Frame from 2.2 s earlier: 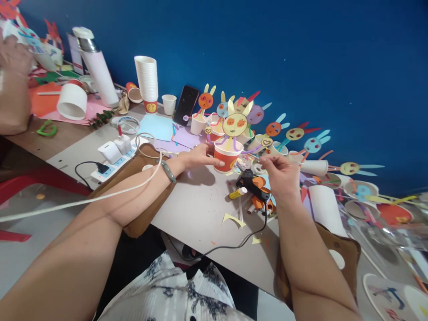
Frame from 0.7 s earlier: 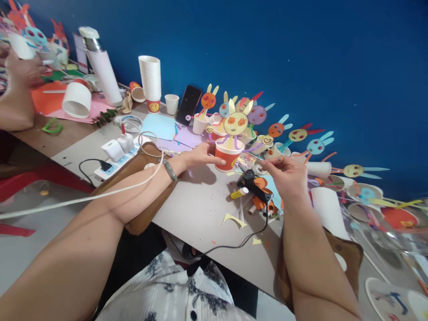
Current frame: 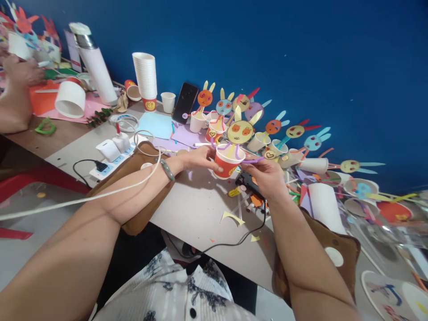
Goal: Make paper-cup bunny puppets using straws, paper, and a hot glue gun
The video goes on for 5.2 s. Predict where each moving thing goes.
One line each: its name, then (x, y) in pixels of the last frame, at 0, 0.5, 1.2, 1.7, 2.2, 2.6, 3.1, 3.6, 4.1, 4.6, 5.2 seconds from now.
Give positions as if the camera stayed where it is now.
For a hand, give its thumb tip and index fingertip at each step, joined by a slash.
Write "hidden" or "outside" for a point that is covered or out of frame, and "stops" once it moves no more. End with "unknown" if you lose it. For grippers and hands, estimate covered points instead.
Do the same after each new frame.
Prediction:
red paper-cup puppet with yellow bunny head and purple straw arms: (231, 155) (229, 154) (232, 159) (234, 165) (233, 162) (229, 152) (223, 142) (224, 142) (236, 152) (247, 149) (248, 148)
left hand: (224, 174)/(230, 160) (224, 172)/(226, 162) (224, 175)/(230, 157) (227, 179)/(232, 162) (225, 178)/(230, 160) (226, 168)/(225, 156) (226, 157)/(223, 147) (225, 156)/(224, 147) (232, 169)/(233, 159) (226, 153)/(221, 148) (222, 139)/(213, 153)
right hand: (240, 164)/(239, 159) (273, 148)/(276, 156) (247, 166)/(284, 130) (247, 164)/(264, 138) (288, 155)/(339, 129) (309, 148)/(368, 132) (318, 150)/(352, 132) (274, 157)/(280, 144) (226, 170)/(232, 161) (234, 164)/(240, 156) (234, 164)/(240, 155)

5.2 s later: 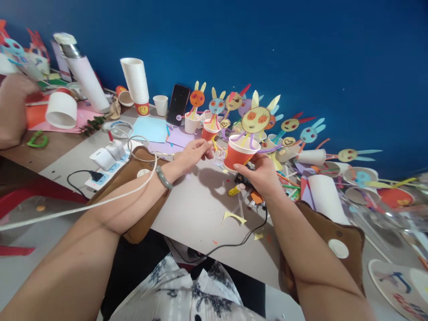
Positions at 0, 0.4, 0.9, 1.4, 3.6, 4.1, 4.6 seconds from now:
red paper-cup puppet with yellow bunny head and purple straw arms: (243, 146) (238, 149) (233, 152) (229, 153) (232, 169) (223, 156) (215, 144)
left hand: (217, 139)/(209, 154) (224, 156)/(218, 145) (222, 145)/(215, 149) (228, 169)/(228, 159) (225, 186)/(230, 165) unknown
right hand: (231, 163)/(236, 154) (228, 166)/(231, 157) (225, 169)/(228, 161) (221, 171)/(225, 162) unknown

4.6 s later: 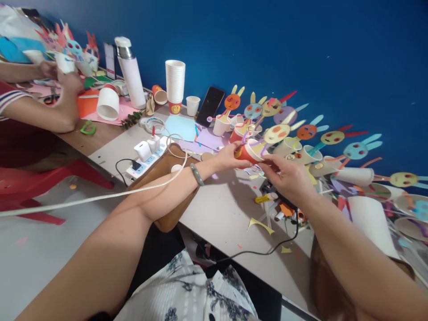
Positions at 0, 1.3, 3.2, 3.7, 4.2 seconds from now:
red paper-cup puppet with yellow bunny head and purple straw arms: (254, 150) (287, 126) (190, 111) stops
left hand: (254, 165)/(251, 146) (240, 173)/(237, 170) unknown
right hand: (261, 163)/(257, 158) (296, 140)/(293, 138) (193, 115)/(193, 113) (218, 125)/(214, 121) (273, 180)/(268, 182)

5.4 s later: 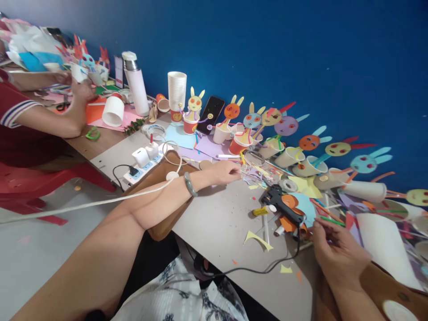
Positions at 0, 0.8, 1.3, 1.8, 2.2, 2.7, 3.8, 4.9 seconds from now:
left hand: (241, 176)/(230, 175) (229, 179)/(233, 178) (236, 177)/(238, 177) (239, 172)/(233, 177) (231, 181)/(232, 182) (241, 178)/(229, 181) (229, 184)/(235, 179) unknown
right hand: (314, 223)/(314, 218) (310, 223)/(312, 218) (309, 222)/(310, 218) (311, 220)/(311, 216) (312, 221)/(311, 218) (317, 220)/(315, 222) (350, 207)/(376, 188) (191, 126)/(190, 123)

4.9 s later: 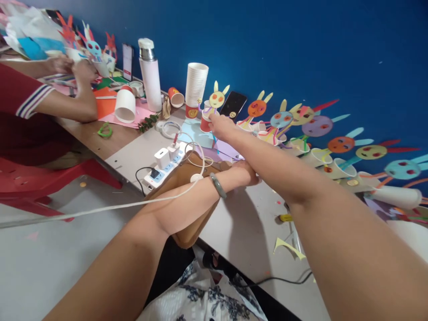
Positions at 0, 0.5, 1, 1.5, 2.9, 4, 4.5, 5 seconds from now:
red paper-cup puppet with yellow bunny head and purple straw arms: (209, 116) (264, 124) (307, 172) (305, 167) (298, 180) stops
right hand: (210, 124)/(208, 120) (270, 137)/(267, 139) (308, 188)/(299, 185) (323, 185)/(320, 186) (315, 182)/(313, 189) (315, 183)/(311, 186) (321, 182)/(316, 187) (317, 183)/(316, 191)

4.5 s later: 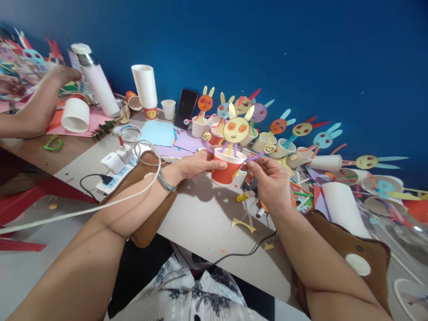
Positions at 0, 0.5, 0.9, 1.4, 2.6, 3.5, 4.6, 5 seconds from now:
red paper-cup puppet with yellow bunny head and purple straw arms: (229, 159) (229, 160) (229, 160) (229, 160) (229, 157) (230, 159) (221, 147) (223, 147)
left hand: (231, 164)/(235, 161) (231, 166)/(234, 163) (231, 165)/(234, 162) (231, 166)/(233, 162) (229, 163)/(234, 159) (230, 170)/(238, 159) (226, 152)/(229, 147) (226, 154)/(229, 149)

